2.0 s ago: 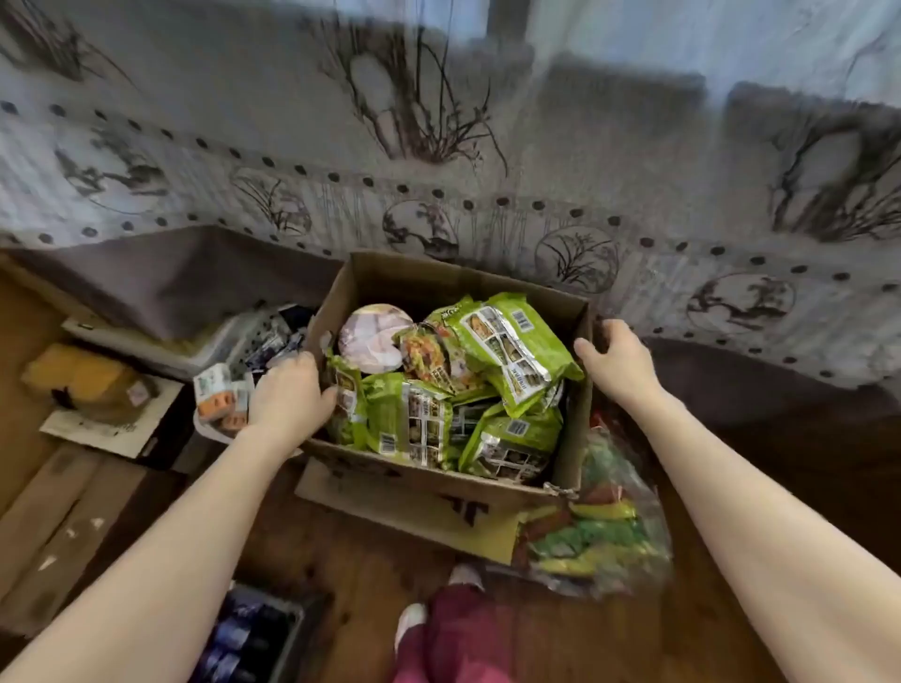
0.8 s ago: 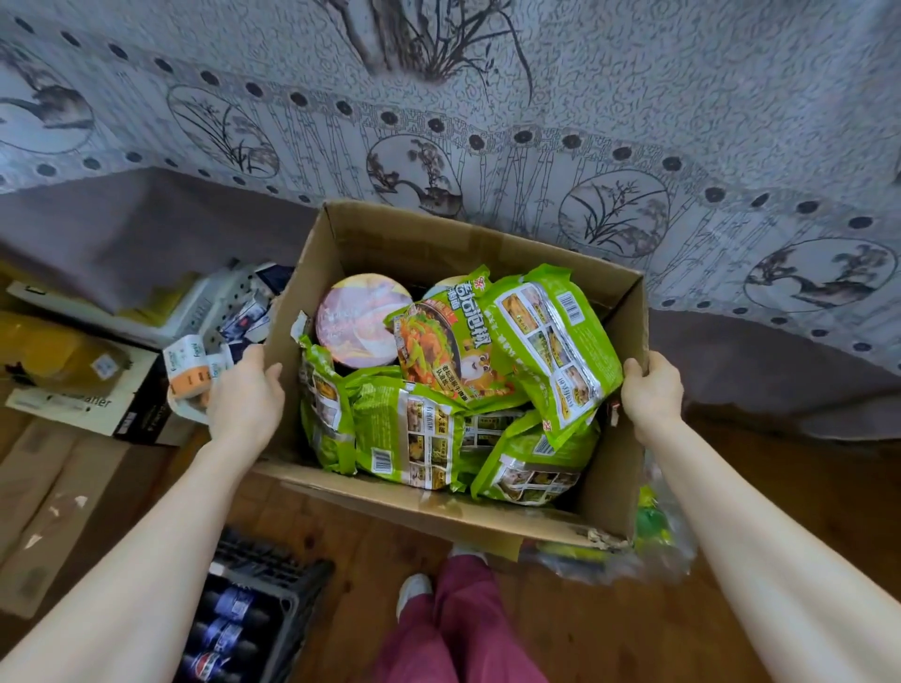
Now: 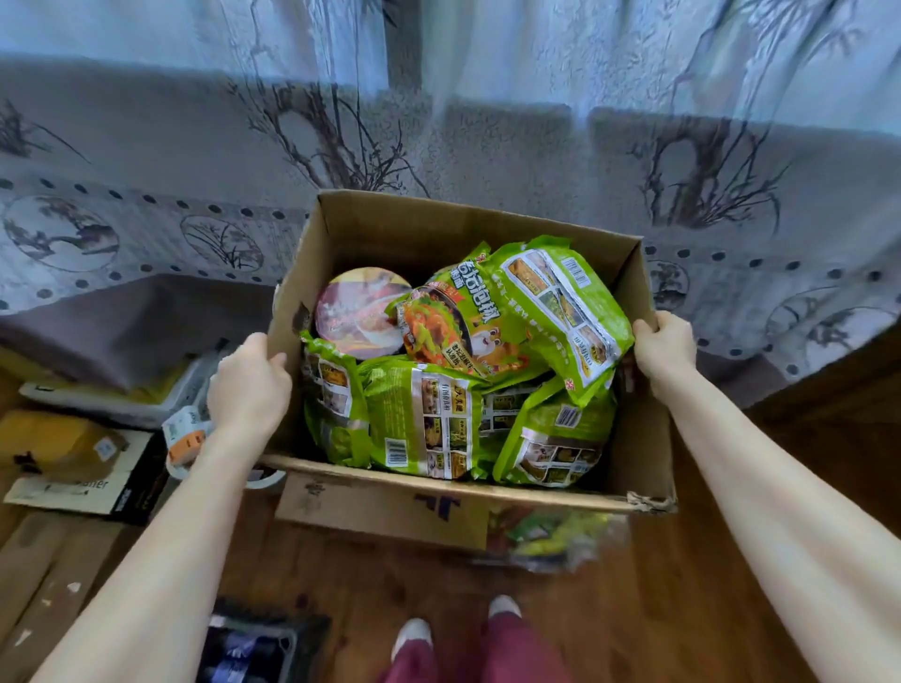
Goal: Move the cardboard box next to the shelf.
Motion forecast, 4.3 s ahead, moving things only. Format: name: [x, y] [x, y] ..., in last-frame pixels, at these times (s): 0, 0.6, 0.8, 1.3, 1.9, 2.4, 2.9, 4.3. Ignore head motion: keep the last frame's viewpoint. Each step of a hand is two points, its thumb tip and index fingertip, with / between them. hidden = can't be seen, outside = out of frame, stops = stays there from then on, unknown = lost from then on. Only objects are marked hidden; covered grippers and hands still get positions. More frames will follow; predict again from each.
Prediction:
open cardboard box: [467, 355] [520, 415] [525, 514] outside outside hidden hidden hidden
green instant noodle bag: [458, 324] [489, 393] [488, 500] outside hidden hidden hidden hidden
green instant noodle bag: [559, 315] [586, 325] [577, 398] outside outside hidden hidden hidden
green instant noodle bag: [556, 441] [643, 443] [655, 509] outside outside hidden hidden hidden
left hand: [276, 352]/[266, 360] [320, 581]/[295, 587] outside outside unknown
right hand: [642, 322]/[633, 332] [626, 283]/[632, 298] [603, 326]/[600, 338] [543, 541]/[555, 551] outside unknown

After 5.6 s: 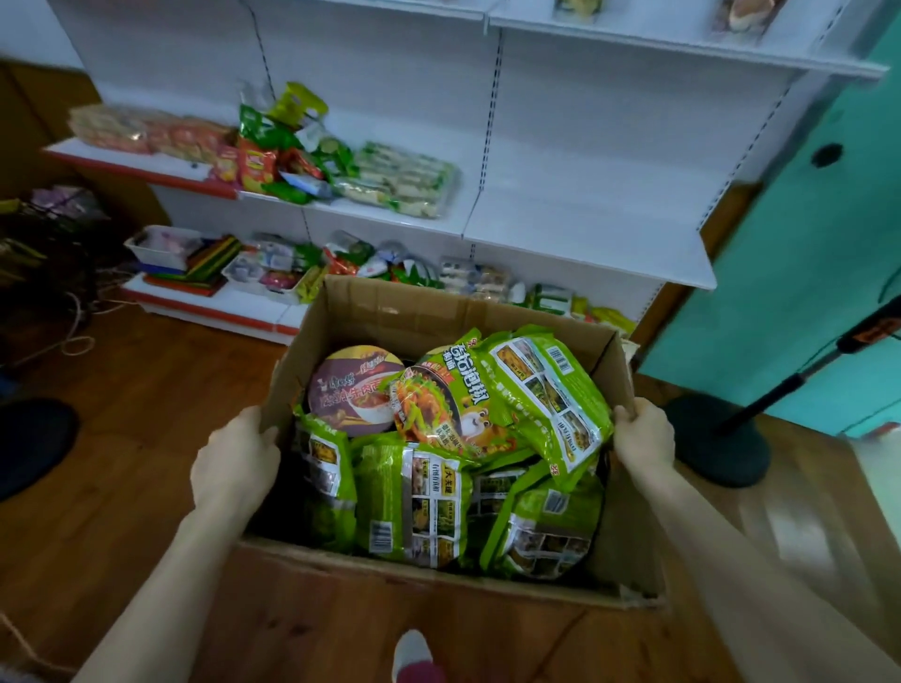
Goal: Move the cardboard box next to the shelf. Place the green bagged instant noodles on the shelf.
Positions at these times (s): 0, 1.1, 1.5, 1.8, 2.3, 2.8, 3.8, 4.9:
open cardboard box: [453, 442] [204, 261] [152, 262] [141, 264] [126, 292] [123, 322] [110, 320] [112, 319]
green instant noodle bag: [448, 406] [200, 243] [150, 249] [137, 256] [125, 283] [121, 312] [108, 312] [112, 314]
green instant noodle bag: [543, 401] [253, 234] [200, 242] [181, 249] [160, 279] [155, 310] [142, 310] [136, 305]
green instant noodle bag: [543, 528] [234, 276] [177, 277] [158, 280] [136, 308] [135, 337] [119, 336] [118, 331]
left hand: [265, 423]/[264, 422] [76, 257]/[74, 263] [40, 258]/[38, 264] [38, 264]/[36, 269] [42, 292]/[42, 294] [48, 318]/[49, 320] [53, 310]/[44, 311] [117, 306]/[117, 296]
right hand: [624, 406]/[621, 408] [310, 238]/[317, 248] [249, 246]/[256, 254] [226, 254]/[233, 261] [198, 281]/[209, 284] [185, 313]/[190, 315] [169, 315]/[178, 316] [138, 324]/[133, 310]

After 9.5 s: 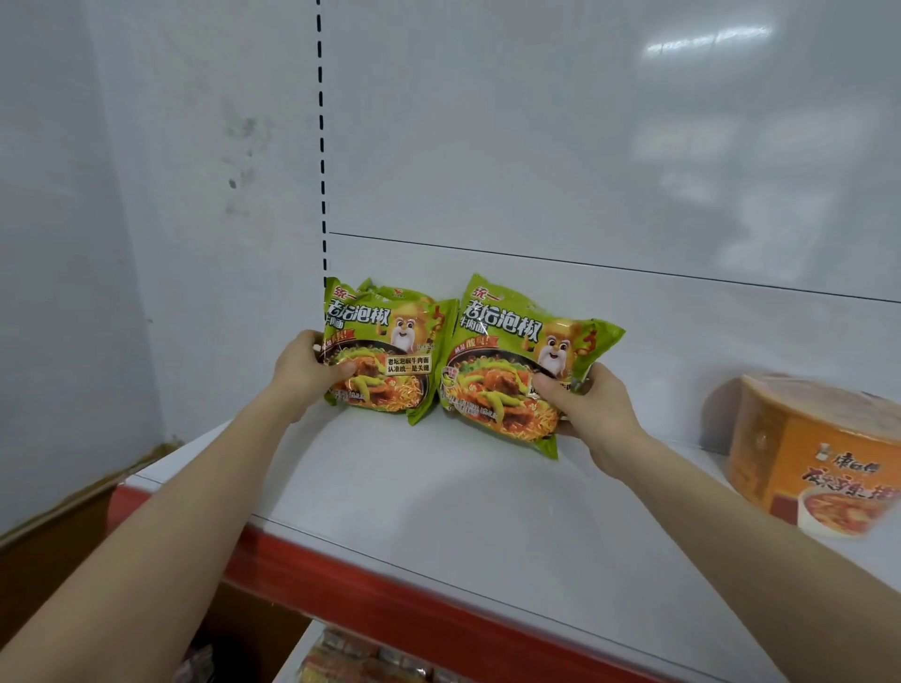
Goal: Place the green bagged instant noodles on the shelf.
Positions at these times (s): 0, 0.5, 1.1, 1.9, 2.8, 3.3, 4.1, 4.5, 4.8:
green instant noodle bag: [518, 366] [511, 376] [502, 375] [505, 367] stops
left hand: [356, 363]/[330, 343] [368, 374]/[337, 349] [365, 383]/[330, 345] [367, 619]/[309, 624] unknown
right hand: [531, 376]/[543, 363] [520, 386]/[561, 389] [520, 380]/[547, 389] [490, 464]/[495, 453] outside outside outside outside outside

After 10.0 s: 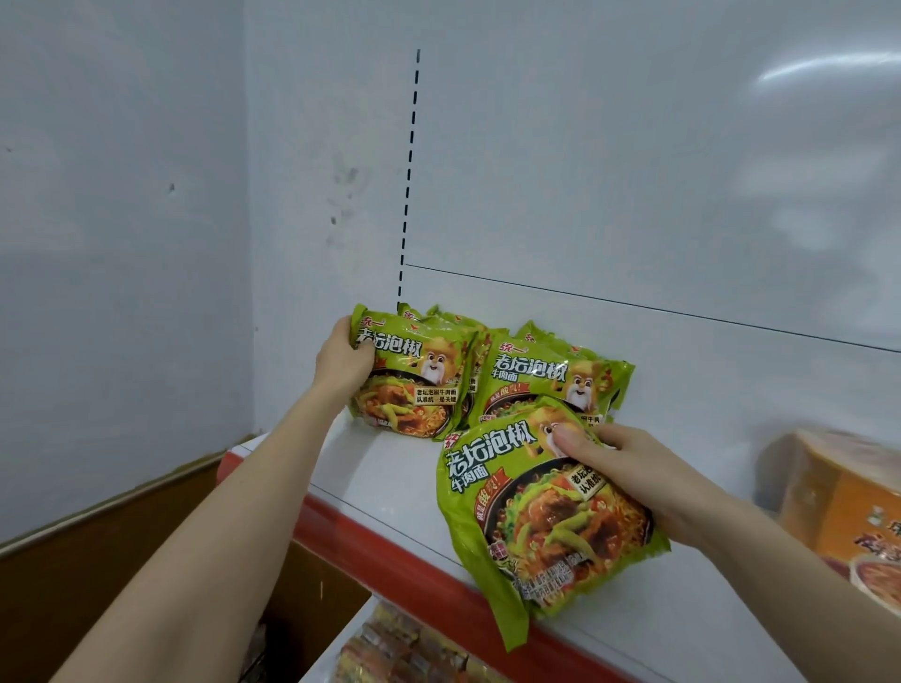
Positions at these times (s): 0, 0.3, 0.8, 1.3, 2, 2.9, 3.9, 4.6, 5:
green instant noodle bag: [414, 373] [427, 373] [429, 375] [423, 378] [424, 377] [447, 399] hidden hidden hidden
green instant noodle bag: [546, 510] [542, 503] [543, 492] [555, 416] [543, 418] [549, 425] hidden hidden hidden
left hand: [365, 339]/[363, 321] [387, 367]/[367, 333] [392, 367]/[370, 353] [407, 383]/[374, 355] [410, 390]/[374, 370] [428, 512]/[390, 502] unknown
right hand: [548, 433]/[544, 443] [545, 425]/[539, 439] [559, 419]/[548, 442] [589, 397]/[592, 400] [560, 436]/[589, 415] [592, 446]/[601, 449] outside outside outside

